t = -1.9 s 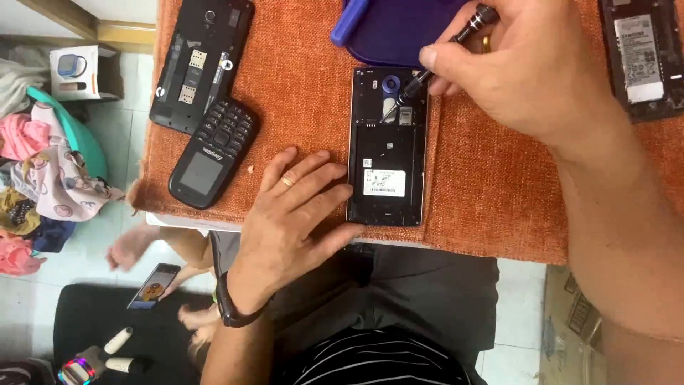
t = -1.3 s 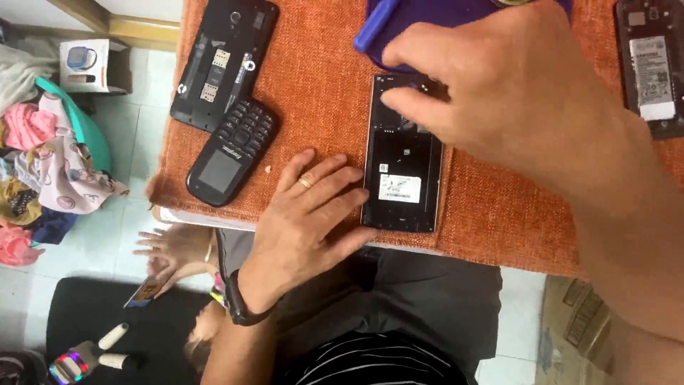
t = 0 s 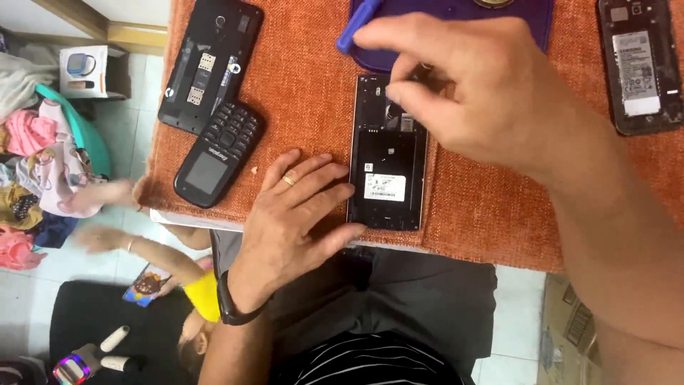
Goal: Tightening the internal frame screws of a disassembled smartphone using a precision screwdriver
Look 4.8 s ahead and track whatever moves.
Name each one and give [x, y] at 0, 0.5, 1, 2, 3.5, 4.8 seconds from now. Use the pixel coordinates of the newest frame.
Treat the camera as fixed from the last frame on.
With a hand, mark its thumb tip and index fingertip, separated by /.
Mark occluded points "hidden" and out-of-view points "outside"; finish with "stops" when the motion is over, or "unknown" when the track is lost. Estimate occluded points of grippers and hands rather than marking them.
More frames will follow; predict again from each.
black and silver precision screwdriver: [419, 75] [418, 74] [422, 75] [413, 81] [430, 106] [419, 113]
left hand: [368, 227]/[352, 192] [380, 200]/[361, 141] [394, 179]/[379, 123] [374, 152]/[363, 130] [381, 159]/[356, 170] [366, 150]/[359, 156]
right hand: [395, 73]/[361, 37] [387, 71]/[364, 37] [386, 72]/[367, 37] [391, 52]/[406, 65] [407, 87]/[409, 25] [393, 99]/[391, 55]

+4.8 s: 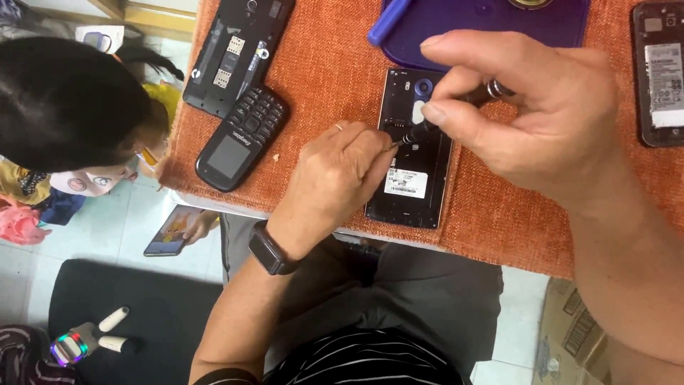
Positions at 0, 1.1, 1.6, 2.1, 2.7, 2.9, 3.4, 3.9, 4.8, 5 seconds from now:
black and silver precision screwdriver: [454, 108] [467, 111] [497, 79] [470, 91] [463, 95] [468, 94] [463, 96] [460, 98] [450, 75] [443, 72]
left hand: [392, 144]/[384, 149] [401, 146]/[385, 137] [389, 130]/[380, 133] [390, 131]/[378, 135] [393, 134]/[379, 136] [392, 134]/[380, 134] [392, 135]/[379, 134] [395, 137]/[380, 134] [396, 137]/[382, 134] [396, 135]/[384, 127]
right hand: [427, 93]/[433, 47] [436, 109]/[424, 77] [469, 72]/[463, 40] [451, 79]/[436, 53] [442, 82]/[426, 60] [450, 81]/[429, 54] [447, 85]/[425, 60] [447, 93]/[418, 64] [433, 75]/[398, 33] [406, 50]/[412, 44]

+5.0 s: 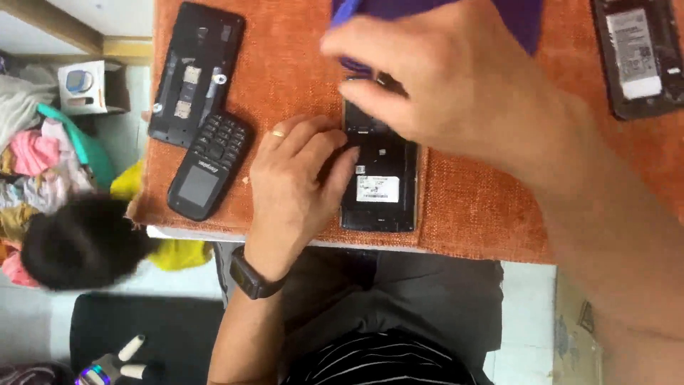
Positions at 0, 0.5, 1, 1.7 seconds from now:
black and silver precision screwdriver: [385, 81] hidden hidden [371, 79]
left hand: [356, 146]/[344, 139] [357, 144]/[346, 141] [345, 173]/[345, 156] [337, 177]/[336, 167]
right hand: [346, 64]/[347, 59] [391, 62]/[343, 95] [352, 86]/[369, 71] [356, 80]/[295, 59]

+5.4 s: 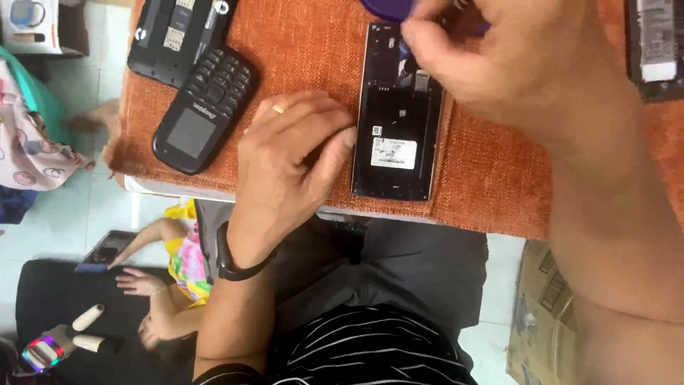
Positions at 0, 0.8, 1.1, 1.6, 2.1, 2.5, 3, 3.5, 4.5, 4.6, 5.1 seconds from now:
black and silver precision screwdriver: [440, 30] [440, 32] [438, 33] [446, 28] [443, 27] [424, 43] [447, 19] [444, 24] [468, 71] [463, 68] [439, 19]
left hand: [355, 130]/[352, 125] [354, 131]/[352, 124] [355, 132]/[352, 123] [354, 130]/[352, 126] [349, 126]/[349, 127] [347, 123]/[347, 124] [350, 126]/[349, 126] [348, 126]/[347, 126] [334, 111]/[335, 113] [331, 112]/[332, 110] [336, 117]/[336, 110]
right hand: [418, 20]/[419, 27] [433, 17]/[407, 14] [423, 16]/outside [406, 18]/outside [427, 17]/outside [415, 28]/outside [429, 5]/outside [421, 20]/outside [452, 71]/[428, 54] [442, 73]/[441, 86] [421, 15]/outside

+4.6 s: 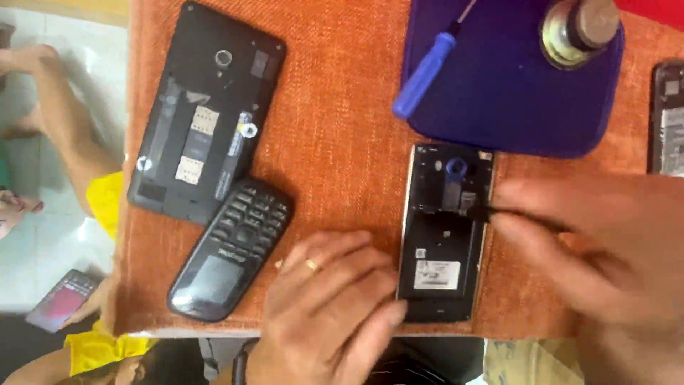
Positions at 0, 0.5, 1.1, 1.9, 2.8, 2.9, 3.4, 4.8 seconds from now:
black and silver precision screwdriver: [529, 219] [527, 199] [555, 216] [555, 219] [556, 227] [556, 221] [511, 169] [541, 211]
left hand: [411, 304]/[398, 281] [401, 285]/[393, 264] [406, 273]/[402, 264] [407, 272]/[402, 261] [365, 284]/[378, 290] [357, 267]/[365, 261] [387, 231]/[396, 218] [404, 246]/[396, 239]
right hand: [505, 220]/[500, 227] [502, 185]/[488, 159] [520, 196]/[518, 188] [526, 211]/[510, 197] [536, 212]/[510, 199] [522, 209]/[509, 194] [477, 155]/[489, 170] [515, 186]/[495, 172]

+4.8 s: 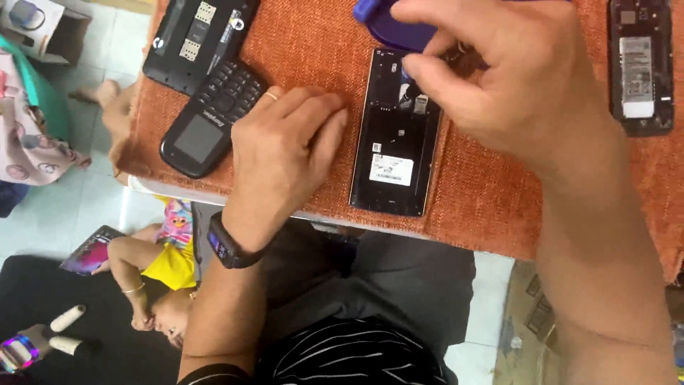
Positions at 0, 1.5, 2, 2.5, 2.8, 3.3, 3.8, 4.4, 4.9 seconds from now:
right hand: [429, 39]/[400, 7] [419, 50]/[410, 32] [435, 49]/[396, 23] [435, 47]/[398, 20] [443, 43]/[394, 12] [450, 40]/outside [440, 31]/[404, 3] [408, 46]/[409, 18] [438, 40]/[398, 4]

